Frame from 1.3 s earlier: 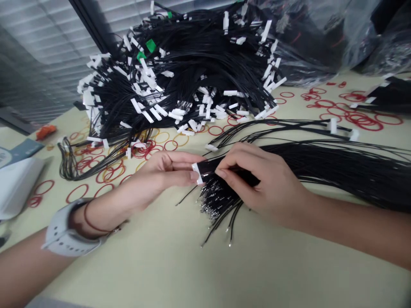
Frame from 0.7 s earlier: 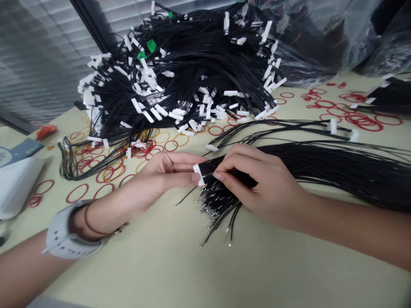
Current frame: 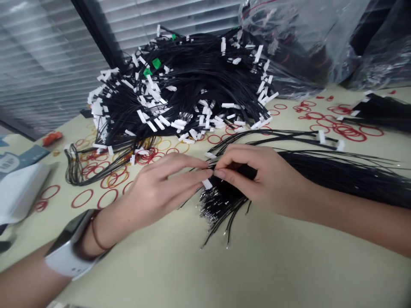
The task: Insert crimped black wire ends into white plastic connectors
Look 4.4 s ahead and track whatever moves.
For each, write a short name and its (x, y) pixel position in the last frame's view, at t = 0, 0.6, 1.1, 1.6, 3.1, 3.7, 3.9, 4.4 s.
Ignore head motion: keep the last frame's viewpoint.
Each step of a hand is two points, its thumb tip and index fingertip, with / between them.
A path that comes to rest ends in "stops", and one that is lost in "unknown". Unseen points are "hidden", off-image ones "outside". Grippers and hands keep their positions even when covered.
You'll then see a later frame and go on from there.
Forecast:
white plastic connector with black wires: (206, 182) (192, 165) (193, 172) (195, 171) (200, 177) (201, 179) (202, 180) (202, 182)
black crimped wire: hidden hidden (216, 167) (212, 171) (211, 175) (210, 176) (211, 179) (211, 179)
left hand: (196, 183)/(212, 174) (198, 163)/(199, 167) (200, 171)/(202, 168) (202, 172)/(207, 169) (206, 180)/(215, 172) (205, 182)/(215, 174) (207, 186)/(216, 175) (207, 184)/(213, 179)
right hand: (220, 171)/(220, 177) (232, 183)/(234, 192) (223, 166)/(220, 172) (219, 170)/(216, 177) (217, 174)/(217, 183) (217, 175)/(216, 183) (217, 176)/(217, 184) (219, 178)/(218, 186)

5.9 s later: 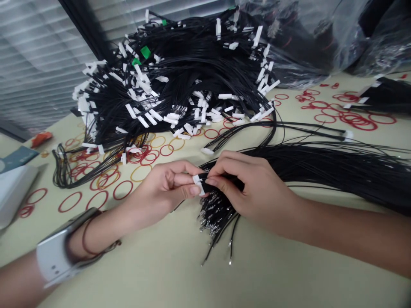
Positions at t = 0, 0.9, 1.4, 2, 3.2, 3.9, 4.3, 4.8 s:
white plastic connector with black wires: (198, 185) (194, 178) (195, 182) (195, 181) (195, 183) (194, 180) (191, 172) (194, 178)
black crimped wire: (206, 181) (210, 172) (207, 178) (208, 174) (207, 176) (206, 174) (210, 170) (208, 176)
left hand: (205, 188)/(206, 180) (201, 179)/(207, 176) (201, 184)/(209, 179) (203, 181)/(203, 173) (204, 181)/(206, 184) (203, 178)/(204, 182) (200, 176)/(206, 163) (202, 183)/(208, 172)
right hand: (214, 176)/(213, 185) (221, 170)/(217, 179) (218, 177)/(212, 183) (218, 175)/(214, 180) (217, 178)/(211, 183) (216, 173)/(217, 180) (222, 170)/(219, 178) (218, 176)/(216, 184)

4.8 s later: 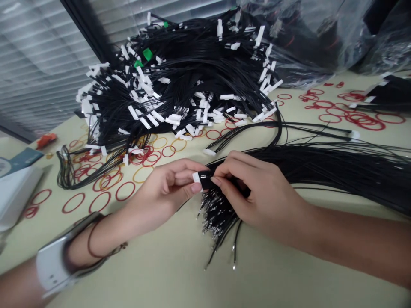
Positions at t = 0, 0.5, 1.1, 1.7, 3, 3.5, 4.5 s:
white plastic connector with black wires: (196, 180) (197, 182) (199, 185) (200, 188) (196, 182) (200, 186) (192, 176)
black crimped wire: (210, 178) (209, 182) (209, 184) (208, 186) (215, 177) (211, 182) hidden
left hand: (205, 185)/(211, 174) (206, 186)/(211, 175) (204, 191)/(211, 180) (202, 193)/(213, 182) (205, 185)/(208, 176) (208, 188)/(210, 179) (201, 177)/(205, 169)
right hand: (221, 178)/(219, 186) (220, 180)/(217, 188) (219, 183)/(218, 192) (218, 185)/(215, 193) (224, 175)/(219, 180) (223, 180)/(210, 178) (239, 198)/(231, 210)

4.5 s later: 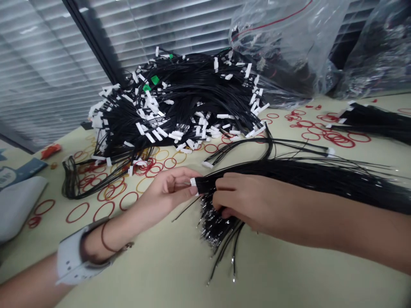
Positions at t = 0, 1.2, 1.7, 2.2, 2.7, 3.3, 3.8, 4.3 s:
black crimped wire: hidden (217, 184) (215, 187) (210, 192) (213, 181) (210, 186) (211, 188) (213, 190)
right hand: (235, 206)/(228, 217) (225, 182)/(227, 190) (222, 184)/(225, 195) (218, 189)/(216, 196) (221, 179)/(219, 184) (218, 185)/(213, 186) (219, 186)/(211, 180) (219, 188)/(213, 165)

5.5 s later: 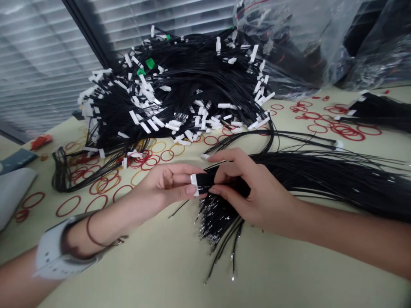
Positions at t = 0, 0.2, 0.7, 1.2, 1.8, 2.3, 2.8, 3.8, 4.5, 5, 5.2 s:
white plastic connector with black wires: (195, 185) (194, 185) (195, 183) (194, 183) (198, 193) (197, 188) (197, 185) (198, 188) (199, 191) (197, 186) (196, 184)
black crimped wire: (209, 189) (208, 192) (210, 184) (211, 184) (211, 189) (209, 193) (206, 194) (208, 188) (205, 198) (207, 191) (208, 186)
left hand: (200, 188)/(208, 172) (200, 188)/(209, 175) (201, 185)/(207, 170) (201, 185)/(206, 172) (203, 196)/(210, 179) (203, 196)/(211, 180) (204, 189)/(211, 175) (204, 190)/(214, 176) (205, 193)/(216, 180) (204, 187)/(212, 175) (203, 186)/(210, 175)
right hand: (220, 186)/(208, 162) (219, 187)/(206, 165) (219, 182)/(210, 163) (221, 182)/(219, 164) (220, 186)/(218, 169) (219, 190)/(208, 179) (215, 198)/(201, 190) (220, 191)/(203, 187) (221, 196)/(207, 200) (223, 188)/(210, 192) (223, 183)/(209, 185)

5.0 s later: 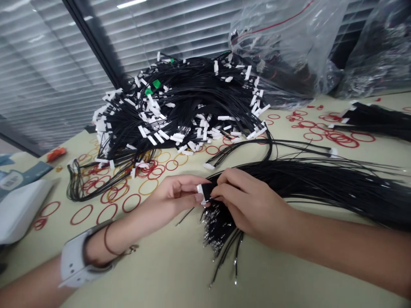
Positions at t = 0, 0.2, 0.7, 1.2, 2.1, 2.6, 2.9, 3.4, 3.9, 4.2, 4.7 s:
black crimped wire: (211, 198) (211, 194) (216, 190) (214, 189) (215, 192) (214, 195) (211, 200) (210, 204) stops
left hand: (208, 195)/(214, 184) (206, 194)/(213, 184) (205, 192)/(213, 183) (206, 192)/(213, 181) (206, 195)/(214, 184) (206, 197)/(214, 188) (207, 200)/(216, 189) (209, 201)/(216, 187) (210, 202)/(218, 186) (209, 201)/(217, 187) (213, 205)/(223, 192)
right hand: (225, 195)/(213, 199) (224, 191)/(212, 193) (226, 188)/(206, 178) (223, 188)/(217, 192) (225, 194)/(219, 198) (224, 193)/(218, 200) (219, 197)/(211, 200) (215, 196)/(212, 203) (216, 203)/(214, 207) (215, 200)/(212, 204) (217, 199)/(211, 207)

